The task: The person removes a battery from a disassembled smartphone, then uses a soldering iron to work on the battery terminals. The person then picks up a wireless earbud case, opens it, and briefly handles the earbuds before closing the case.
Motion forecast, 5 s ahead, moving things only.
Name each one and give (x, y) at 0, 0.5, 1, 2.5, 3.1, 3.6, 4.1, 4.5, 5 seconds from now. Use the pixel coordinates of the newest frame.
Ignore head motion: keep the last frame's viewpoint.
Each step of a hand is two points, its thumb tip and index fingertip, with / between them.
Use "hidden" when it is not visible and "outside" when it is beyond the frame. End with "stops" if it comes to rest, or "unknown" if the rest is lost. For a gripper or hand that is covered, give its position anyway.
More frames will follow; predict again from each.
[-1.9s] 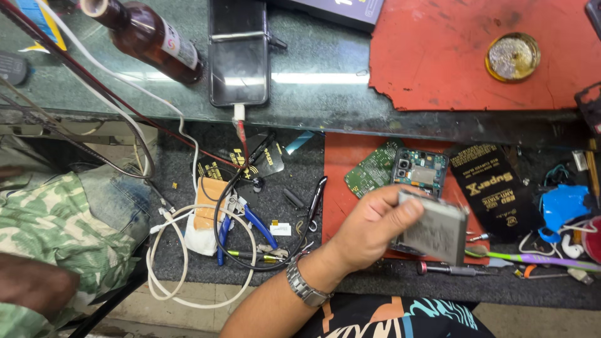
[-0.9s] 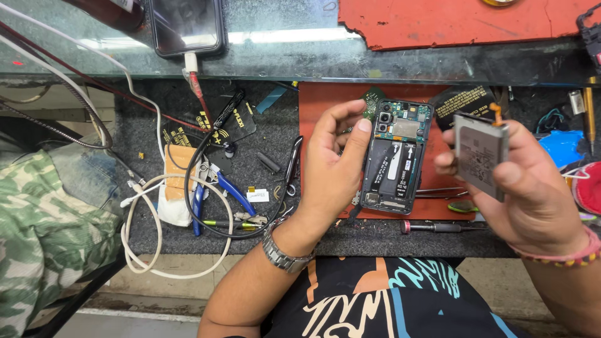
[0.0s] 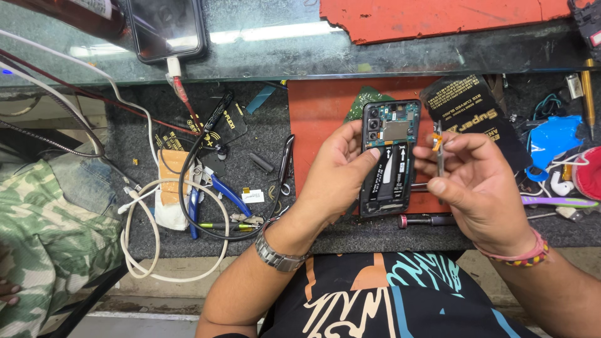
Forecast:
silver phone battery: (439, 161) (450, 164) (440, 172) (438, 174) (437, 176) (441, 175) (462, 185) (450, 199) (454, 210)
disassembled smartphone: (389, 158) (398, 160) (397, 162) (398, 158) (398, 158) (402, 160) (402, 168) stops
left hand: (381, 148)/(384, 123) (395, 161)/(387, 124) (391, 154)/(354, 107) (423, 177)/(428, 165) (393, 160)/(386, 114) (375, 150)/(360, 117) (395, 158)/(397, 129) (395, 176)/(402, 121) (395, 176)/(399, 114)
right hand: (436, 183)/(450, 148) (416, 188)/(476, 130) (447, 175)/(453, 157) (439, 184)/(437, 168) (451, 171)/(444, 154) (454, 166)/(443, 149) (479, 172)/(466, 155) (465, 193)/(457, 179) (453, 201)/(441, 155)

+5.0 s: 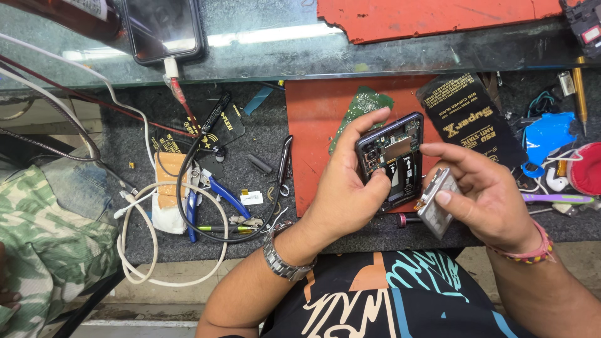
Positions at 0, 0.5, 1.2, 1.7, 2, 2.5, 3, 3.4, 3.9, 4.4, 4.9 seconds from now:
silver phone battery: (439, 204) (445, 204) (438, 213) (441, 208) (439, 208) (444, 206) (455, 200) stops
left hand: (383, 173)/(386, 111) (388, 177)/(395, 116) (382, 174)/(392, 111) (387, 177)/(395, 116) (384, 174)/(393, 113) (387, 177)/(401, 118) (384, 175)/(395, 116) (384, 174)/(395, 114) (387, 176)/(399, 123) (382, 175)/(398, 116) (388, 178)/(395, 121)
right hand: (439, 195)/(427, 151) (443, 193)/(427, 157) (417, 223)/(402, 163) (421, 213)/(404, 164) (416, 222)/(398, 160) (415, 213)/(405, 165) (427, 209)/(420, 151) (422, 215)/(406, 152) (419, 203)/(420, 153) (418, 212)/(403, 155) (421, 212)/(424, 173)

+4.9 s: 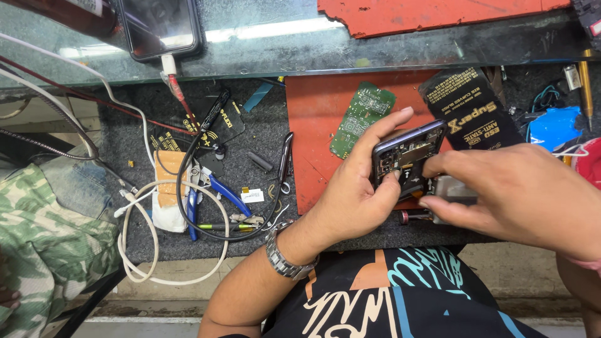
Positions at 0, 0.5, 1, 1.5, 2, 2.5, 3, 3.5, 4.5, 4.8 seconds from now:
silver phone battery: (458, 197) (490, 211) (500, 209) (523, 235) (520, 223) (502, 222) (529, 215) (470, 151) (503, 124) (507, 138)
disassembled smartphone: (407, 162) (406, 164) (405, 166) (404, 166) (406, 166) (409, 159) (413, 159) (418, 157) stops
left hand: (394, 176)/(401, 118) (411, 187)/(378, 90) (388, 186)/(379, 99) (398, 174)/(380, 100) (412, 181)/(381, 89) (411, 187)/(382, 92) (433, 200)/(366, 93) (440, 208)/(375, 96) (441, 201)/(387, 96) (406, 183)/(390, 102)
right hand: (426, 209)/(430, 170) (458, 221)/(431, 159) (464, 225)/(421, 175) (496, 251)/(426, 169) (499, 238)/(431, 178) (479, 239)/(429, 203) (517, 220)/(449, 170) (489, 147)/(503, 103) (530, 123)/(537, 108) (542, 112)/(509, 104)

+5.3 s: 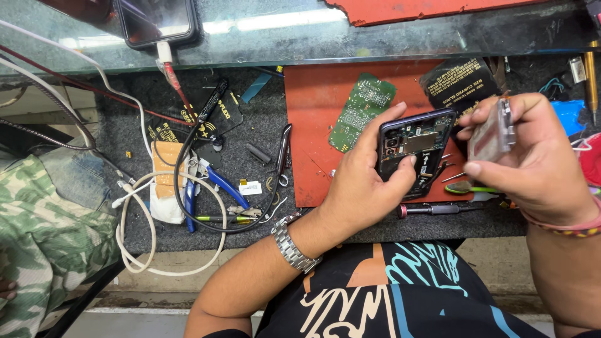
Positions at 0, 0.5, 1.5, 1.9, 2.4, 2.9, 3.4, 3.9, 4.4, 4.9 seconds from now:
silver phone battery: (490, 137) (477, 132) (427, 177) (435, 172) (438, 169) (444, 173) (441, 169) (441, 191) (446, 202) (440, 191)
disassembled smartphone: (414, 155) (416, 156) (419, 150) (418, 148) (417, 145) (418, 146) (419, 144) (436, 162) (435, 162) (432, 155)
left hand: (411, 163)/(401, 106) (433, 174)/(408, 120) (439, 189)/(396, 94) (436, 181)/(392, 93) (433, 177)/(434, 164) (434, 179)/(436, 168) (437, 182)/(439, 161) (438, 201)/(440, 185) (436, 209)/(437, 193) (443, 204)/(438, 187)
right hand: (472, 168)/(501, 120) (451, 168)/(495, 121) (448, 177)/(468, 153) (454, 171)/(482, 150) (456, 179)/(488, 153) (490, 171)/(464, 157) (485, 162)/(481, 160) (464, 199)/(500, 173) (464, 212)/(508, 197) (467, 194)/(501, 163)

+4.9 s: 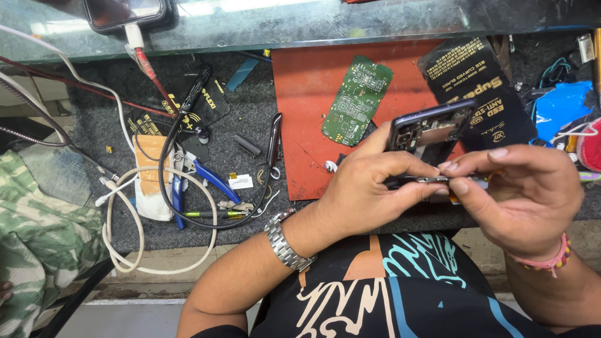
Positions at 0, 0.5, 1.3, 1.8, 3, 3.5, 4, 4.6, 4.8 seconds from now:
silver phone battery: (437, 180) (438, 165) (455, 115) (393, 125) (392, 130) (408, 100) (411, 85) (388, 142) (389, 144)
disassembled smartphone: (428, 143) (417, 134) (404, 125) stops
left hand: (439, 195)/(434, 177) (436, 178)/(433, 163) (391, 128)/(372, 88) (389, 119)/(389, 89) (395, 133)/(397, 110) (420, 111)/(415, 94) (423, 97)/(421, 83) (393, 118)/(401, 96) (391, 124)/(399, 100)
right hand: (464, 183)/(499, 151) (459, 164)/(487, 137) (507, 97)/(530, 67) (438, 94)/(435, 74) (426, 116)/(422, 115) (411, 83)/(405, 84) (418, 73)/(409, 76) (425, 114)/(411, 115) (426, 118)/(413, 119)

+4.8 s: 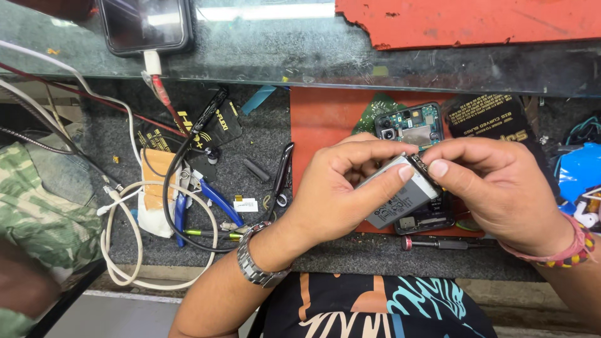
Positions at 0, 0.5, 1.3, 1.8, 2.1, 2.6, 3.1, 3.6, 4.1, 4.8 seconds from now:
silver phone battery: (398, 192) (400, 193) (400, 200) (404, 202) (403, 198) (392, 176) (387, 174) (384, 176) (392, 186) (396, 187)
left hand: (404, 177)/(413, 151) (405, 181)/(412, 161) (405, 179)/(415, 165) (413, 188)/(423, 170) (414, 184)/(423, 167) (381, 152)/(389, 128) (374, 150)/(379, 121) (381, 154)/(378, 132) (398, 172)/(398, 152) (392, 162)/(397, 135)
right hand: (438, 168)/(424, 165) (442, 171)/(427, 167) (439, 174)/(429, 168) (432, 175)/(426, 167) (432, 172)/(426, 166) (449, 161)/(438, 136) (444, 169)/(432, 156) (442, 182)/(444, 166) (433, 177)/(434, 161) (457, 165)/(440, 158)

